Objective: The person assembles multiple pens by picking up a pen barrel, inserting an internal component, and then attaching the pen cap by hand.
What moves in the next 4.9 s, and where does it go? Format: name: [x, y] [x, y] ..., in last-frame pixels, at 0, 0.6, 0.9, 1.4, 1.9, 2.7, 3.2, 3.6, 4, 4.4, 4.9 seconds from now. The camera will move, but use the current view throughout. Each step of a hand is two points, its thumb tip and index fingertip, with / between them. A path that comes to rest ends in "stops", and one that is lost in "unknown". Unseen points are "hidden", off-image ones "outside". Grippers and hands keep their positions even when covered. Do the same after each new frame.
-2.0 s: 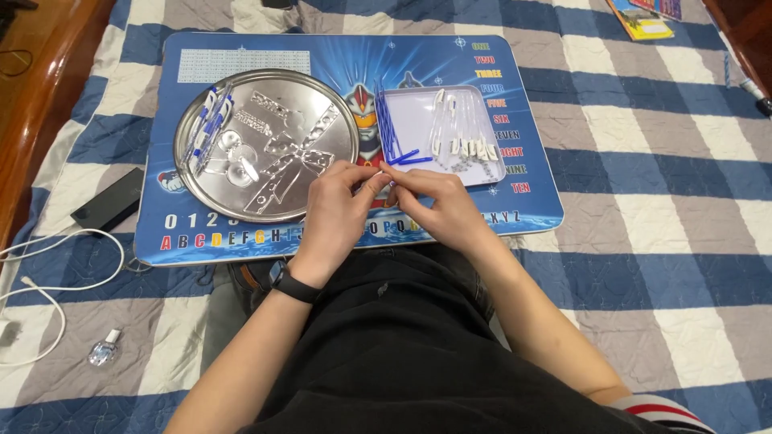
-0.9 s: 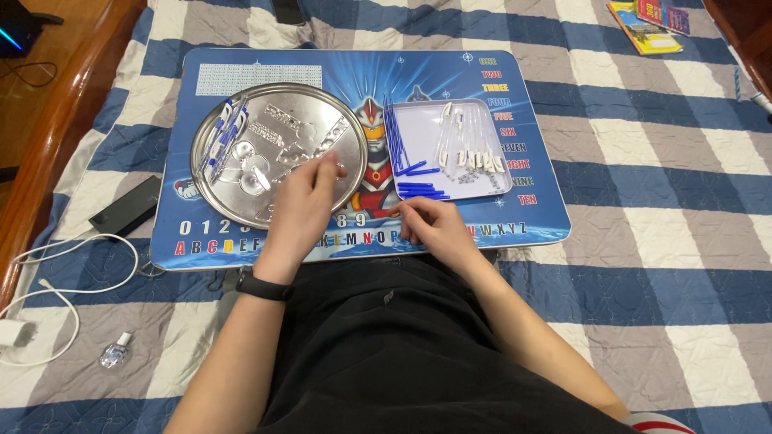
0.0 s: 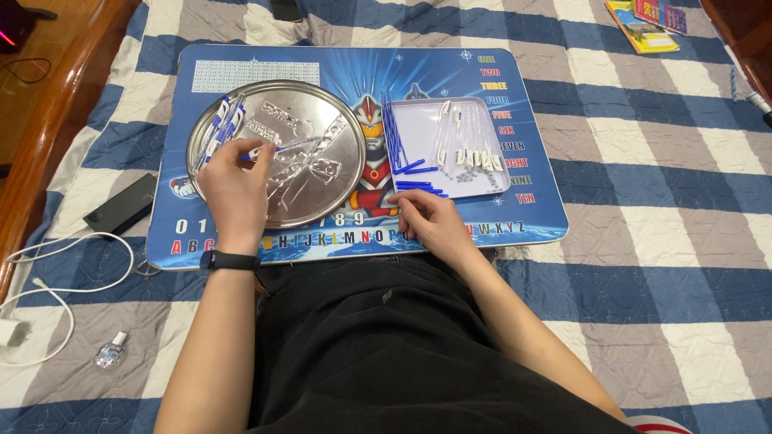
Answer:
assembled clear pen with blue and white top: [281, 147] [293, 142] [283, 135] [261, 121] [238, 128] stops
left hand: [270, 146]/[260, 142] [277, 158]/[270, 156] [267, 159]/[265, 155] [252, 149]/[252, 146] [148, 36]/[163, 82] [180, 94]/[187, 109] [188, 124]/[198, 133] [184, 148]/[194, 152] [186, 165]/[198, 166] [148, 51]/[185, 46] [284, 90]/[311, 80]
right hand: [402, 204]/[389, 200] [403, 206]/[390, 205] [403, 204]/[390, 204] [404, 202]/[392, 201] [404, 198]/[391, 198] [402, 195]/[390, 195] [401, 193]/[389, 193] [400, 190]/[388, 190] [401, 190]/[389, 191] [405, 185]/[392, 186] [441, 132]/[451, 114]

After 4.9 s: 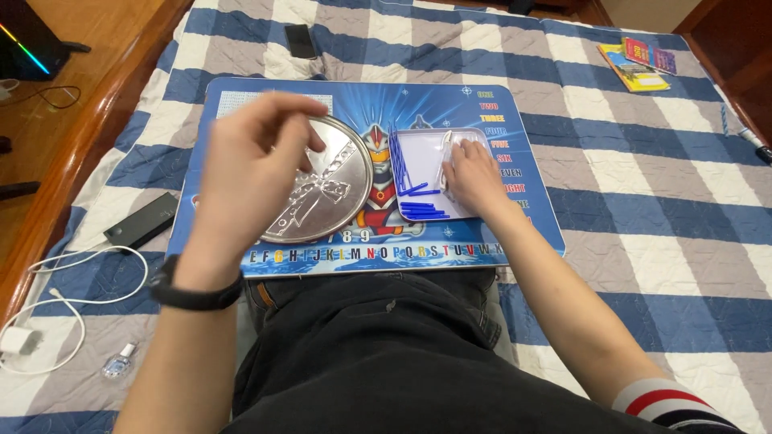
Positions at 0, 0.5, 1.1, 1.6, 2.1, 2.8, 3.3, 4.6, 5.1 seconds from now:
clear pen barrel with white clip: [445, 151] [445, 151] [441, 144] [446, 143] [447, 144] [445, 145] hidden [403, 124] [341, 215]
left hand: [304, 121]/[328, 113] [320, 164]/[344, 157] [316, 172]/[338, 164] [317, 176]/[341, 168] [319, 180]/[341, 172] [320, 184]/[344, 176] [322, 187]/[343, 180] [352, 183]/[367, 184] [362, 196]/[371, 229]
right hand: [444, 162]/[453, 146] [435, 171]/[449, 161] [435, 176]/[442, 157] [438, 170]/[440, 160] [445, 174]/[449, 153] [439, 174]/[441, 160] [444, 172]/[447, 154] [420, 149]/[422, 142] [400, 187]/[392, 170]

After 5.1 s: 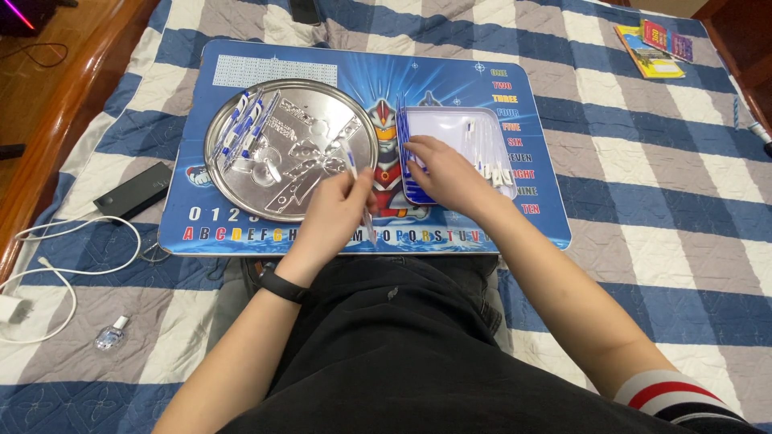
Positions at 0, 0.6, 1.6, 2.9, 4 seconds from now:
clear pen barrel with white clip: [358, 189] [378, 193] stops
left hand: [373, 171]/[381, 206] [384, 201]/[384, 227] stops
right hand: [411, 164]/[403, 145] [407, 167]/[404, 151] [413, 135]/[404, 113] [464, 189]/[466, 187] [498, 201]/[502, 196]

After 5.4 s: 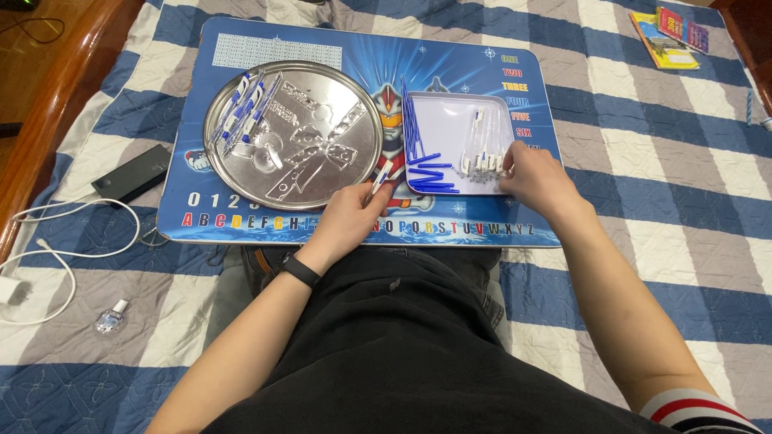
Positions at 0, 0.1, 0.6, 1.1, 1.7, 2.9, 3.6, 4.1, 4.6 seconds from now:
clear pen barrel with white clip: [380, 180] [380, 179] [384, 175] [385, 174] [388, 185] [413, 198] [406, 192] [382, 199] [381, 199]
small metal pen spring: hidden hidden hidden [508, 168] [496, 154] [427, 183] [416, 186] hidden hidden
left hand: [384, 187]/[382, 214] [385, 183]/[382, 211] [383, 177]/[389, 211] [383, 177]/[389, 210] [393, 192]/[397, 201] [414, 205]/[419, 187] [413, 198]/[414, 182] [389, 204]/[384, 192] [386, 204]/[383, 192]
right hand: [501, 188]/[511, 172] [504, 184]/[512, 166] [503, 183]/[508, 174] [516, 174]/[515, 162] [501, 158]/[500, 147] [431, 182]/[428, 167] [419, 185]/[419, 175] [423, 127]/[429, 114] [414, 133]/[425, 133]

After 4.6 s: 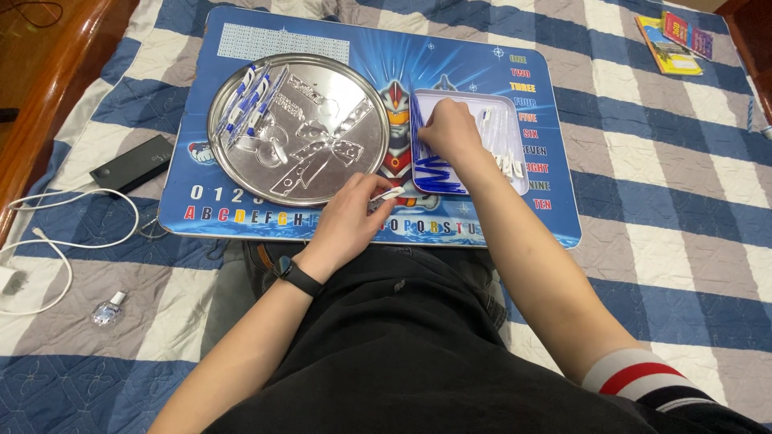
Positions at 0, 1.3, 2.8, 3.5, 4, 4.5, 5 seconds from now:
clear pen barrel with white clip: [387, 195] [350, 160] [371, 185] [377, 195] [375, 194] [374, 192] [372, 183]
thin blue ink refill: [420, 130] [418, 153] [431, 161] [381, 193] [379, 192] [376, 190] [376, 181]
blue plastic pen cap: [438, 157] [438, 157] hidden hidden hidden [432, 129] [422, 149]
left hand: [392, 201]/[390, 189] [376, 164]/[370, 162] [392, 182]/[398, 172] [397, 195]/[398, 184] [397, 193]/[398, 182] [395, 191]/[396, 179] [392, 182]/[390, 172]
right hand: [420, 130]/[431, 130] [458, 153]/[456, 145] [478, 139]/[467, 135] [438, 171]/[439, 160] [437, 163]/[436, 157] [436, 149]/[437, 134] [424, 157]/[409, 140]

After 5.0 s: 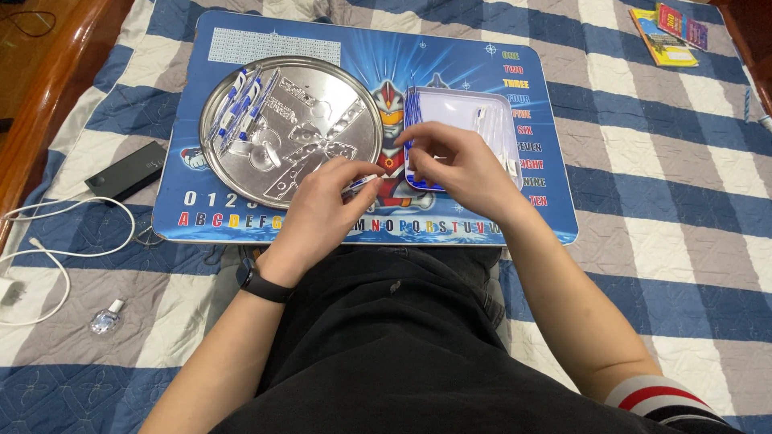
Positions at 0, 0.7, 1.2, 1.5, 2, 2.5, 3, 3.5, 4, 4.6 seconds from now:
clear pen barrel with white clip: [362, 182] [369, 187] [367, 183] [368, 185] [367, 183] [369, 186] [370, 187] [374, 190] [376, 191] hidden
blue plastic pen cap: [410, 147] [399, 163] [400, 158] [404, 157] [407, 157] [403, 162] [404, 166] [410, 167] [411, 167] [404, 173]
left hand: [381, 181]/[380, 171] [393, 181]/[396, 175] [393, 174]/[397, 173] [391, 173]/[397, 168] [391, 171]/[397, 168] [395, 176]/[398, 171] [395, 178]/[399, 171] [402, 180]/[406, 170] [407, 182]/[408, 172] [400, 176]/[406, 176]
right hand: [413, 155]/[397, 138] [404, 151]/[406, 138] [408, 149]/[407, 136] [408, 151]/[400, 137] [423, 141]/[421, 125] [415, 143]/[418, 133] [416, 150]/[420, 143] [419, 152]/[429, 145] [420, 152]/[424, 142] [411, 172]/[404, 167]

